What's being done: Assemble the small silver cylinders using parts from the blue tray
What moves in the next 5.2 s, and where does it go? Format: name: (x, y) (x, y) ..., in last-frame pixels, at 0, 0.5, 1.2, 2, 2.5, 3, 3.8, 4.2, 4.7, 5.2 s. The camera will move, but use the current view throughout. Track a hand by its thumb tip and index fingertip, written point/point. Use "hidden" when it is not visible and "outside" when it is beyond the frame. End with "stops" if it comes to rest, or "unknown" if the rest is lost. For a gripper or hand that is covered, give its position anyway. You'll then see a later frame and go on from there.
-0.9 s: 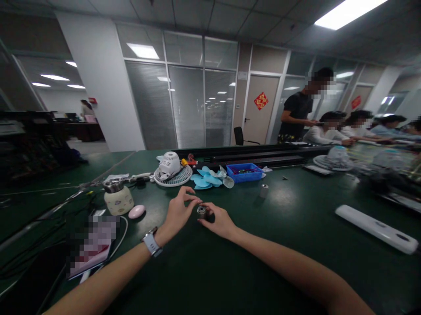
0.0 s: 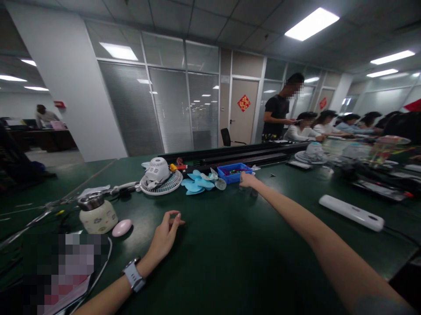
short silver cylinder: (224, 196) (240, 184) stops
tall silver cylinder: (254, 189) (254, 189) (254, 189) (254, 189) (254, 189) (236, 198) (190, 221) (187, 223) (240, 190) hidden
left hand: (180, 216)/(179, 213) (174, 211)/(173, 214) (176, 212)/(176, 216) (175, 213)/(177, 218) (176, 214)/(178, 219) (178, 214)/(178, 218) (186, 218)/(189, 213) (180, 210)/(182, 208) (185, 224)/(186, 219) (174, 215)/(174, 213)
right hand: (240, 184)/(241, 175) (188, 228)/(187, 218) (243, 173)/(241, 172) unknown

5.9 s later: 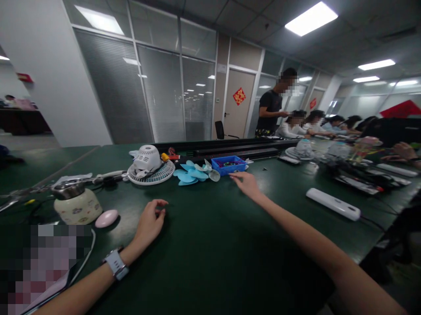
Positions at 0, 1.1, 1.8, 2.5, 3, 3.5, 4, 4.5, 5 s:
short silver cylinder: hidden (239, 174) (189, 210) (188, 211) (227, 173) (234, 174) (240, 175) stops
left hand: (165, 209)/(166, 204) (165, 211)/(167, 205) (177, 210)/(175, 204) (179, 204)/(174, 194) (178, 210)/(174, 201) (168, 202)/(166, 203) (169, 203)/(167, 204) stops
right hand: (231, 179)/(227, 177) (235, 174)/(239, 167) (189, 217)/(185, 200) (186, 221)/(185, 198) (222, 179)/(224, 171) (235, 175)/(238, 167) (178, 220)/(177, 214) (235, 168)/(235, 168) (239, 169)/(240, 169)

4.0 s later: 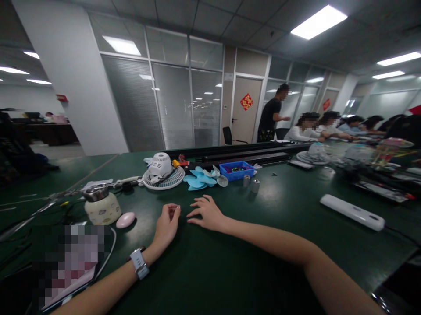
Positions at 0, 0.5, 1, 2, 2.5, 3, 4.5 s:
tall silver cylinder: (255, 186) hidden hidden (254, 178) (238, 192) (195, 213) hidden
left hand: (180, 206)/(177, 208) (181, 207)/(178, 207) (182, 208)/(178, 208) (183, 210)/(179, 208) (185, 211)/(181, 208) (192, 210)/(188, 200) (183, 210)/(181, 208)
right hand: (188, 223)/(187, 218) (242, 174)/(243, 173) (247, 174)/(248, 175) (248, 178)/(251, 175) (230, 195)/(234, 181) (192, 219)/(191, 199) (240, 188)/(244, 176)

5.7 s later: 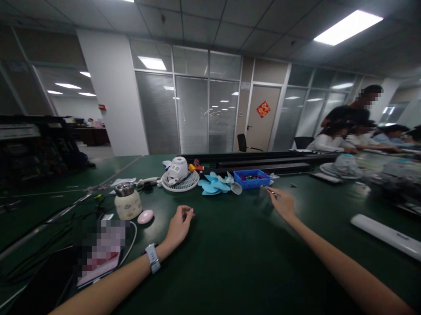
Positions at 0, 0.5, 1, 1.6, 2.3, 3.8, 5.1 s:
short silver cylinder: (262, 191) (262, 191) (262, 191) (262, 191) (262, 191) (217, 215) (215, 216)
left hand: (192, 209)/(190, 210) (193, 210)/(190, 210) (193, 211)/(191, 211) (194, 212)/(192, 211) (195, 214)/(193, 212) (205, 215)/(205, 207) (201, 223)/(195, 210)
right hand: (270, 190)/(266, 187) (275, 193)/(271, 189) (276, 193)/(273, 188) (274, 192)/(272, 188) (272, 195)/(271, 189) (218, 219)/(212, 201) (217, 222)/(215, 207)

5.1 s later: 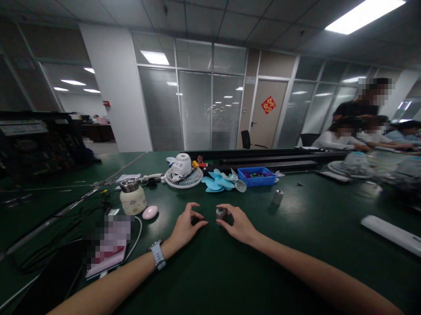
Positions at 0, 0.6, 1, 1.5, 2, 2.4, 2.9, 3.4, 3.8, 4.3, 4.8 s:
short silver cylinder: (220, 214) (267, 187) (267, 190) stops
tall silver cylinder: (278, 197) (278, 197) (278, 197) (278, 197) (278, 197) (277, 196) (277, 195) (277, 195) (216, 209) (212, 215) (209, 214)
tiny dark metal part: hidden (203, 222) (203, 222) (212, 212) (221, 200) hidden hidden hidden hidden hidden hidden
left hand: (205, 220)/(199, 206) (194, 201)/(195, 208) (194, 202)/(193, 207) (195, 203)/(194, 207) (197, 204)/(194, 208) (197, 205)/(195, 208) (197, 205)/(195, 208) (198, 207)/(196, 209) (200, 209)/(200, 207) (208, 209)/(208, 208) (202, 215)/(203, 215)
right hand: (221, 219)/(219, 204) (265, 190)/(266, 185) (220, 211)/(218, 204) (212, 215)/(209, 211) (228, 202)/(223, 198) (271, 183)/(269, 178) (268, 185)/(266, 181) (272, 195)/(278, 192) (214, 216)/(214, 205) (205, 221)/(206, 210) (206, 220)/(208, 209)

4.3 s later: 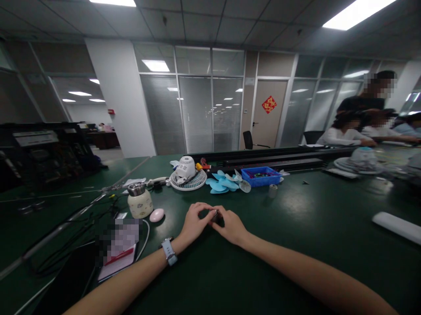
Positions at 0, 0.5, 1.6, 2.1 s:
tall silver cylinder: (218, 217) (215, 215) (285, 198) (286, 198)
left hand: (214, 211)/(214, 210) (208, 217)/(209, 217) unknown
right hand: (211, 223)/(211, 212) (213, 222)/(214, 211) (281, 198)/(284, 193) (281, 198)/(284, 193)

